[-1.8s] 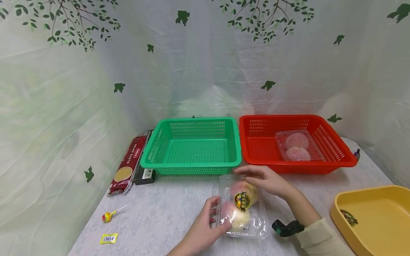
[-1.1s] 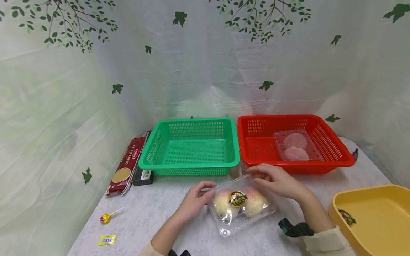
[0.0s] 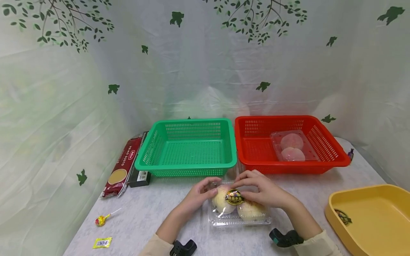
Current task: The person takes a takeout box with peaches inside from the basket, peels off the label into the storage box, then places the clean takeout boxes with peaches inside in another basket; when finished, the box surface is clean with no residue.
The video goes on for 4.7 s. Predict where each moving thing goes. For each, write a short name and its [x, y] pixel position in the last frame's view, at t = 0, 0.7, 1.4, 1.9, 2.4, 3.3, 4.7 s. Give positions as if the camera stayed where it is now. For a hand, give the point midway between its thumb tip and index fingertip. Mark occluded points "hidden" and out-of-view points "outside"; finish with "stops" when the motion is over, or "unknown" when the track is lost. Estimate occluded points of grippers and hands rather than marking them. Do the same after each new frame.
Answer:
black and yellow oval sticker label: [234, 197] [237, 200] [282, 182] [339, 185] [359, 204] [358, 209] hidden
right hand: [230, 191] [232, 190] [274, 176] [329, 179] [350, 197] [355, 189] [321, 150]

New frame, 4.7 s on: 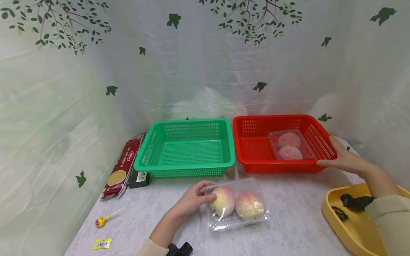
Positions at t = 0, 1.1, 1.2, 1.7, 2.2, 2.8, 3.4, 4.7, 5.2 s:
clear plastic box of two yellow-pink peaches: [237, 204] [241, 210] [242, 203] [249, 152] [262, 137] [265, 138] [269, 141] [266, 145] [266, 145]
clear plastic box of two pink peaches: [290, 146] [290, 146] [290, 146] [290, 146] [290, 146] [290, 146] [300, 145] stops
left hand: [210, 189] [207, 205] [207, 198] [219, 152] [241, 135] [250, 137] [252, 142] [246, 143] [225, 152]
right hand: [317, 149] [318, 150] [318, 149] [317, 150] [318, 150] [317, 150] [313, 151] [310, 150] [272, 149]

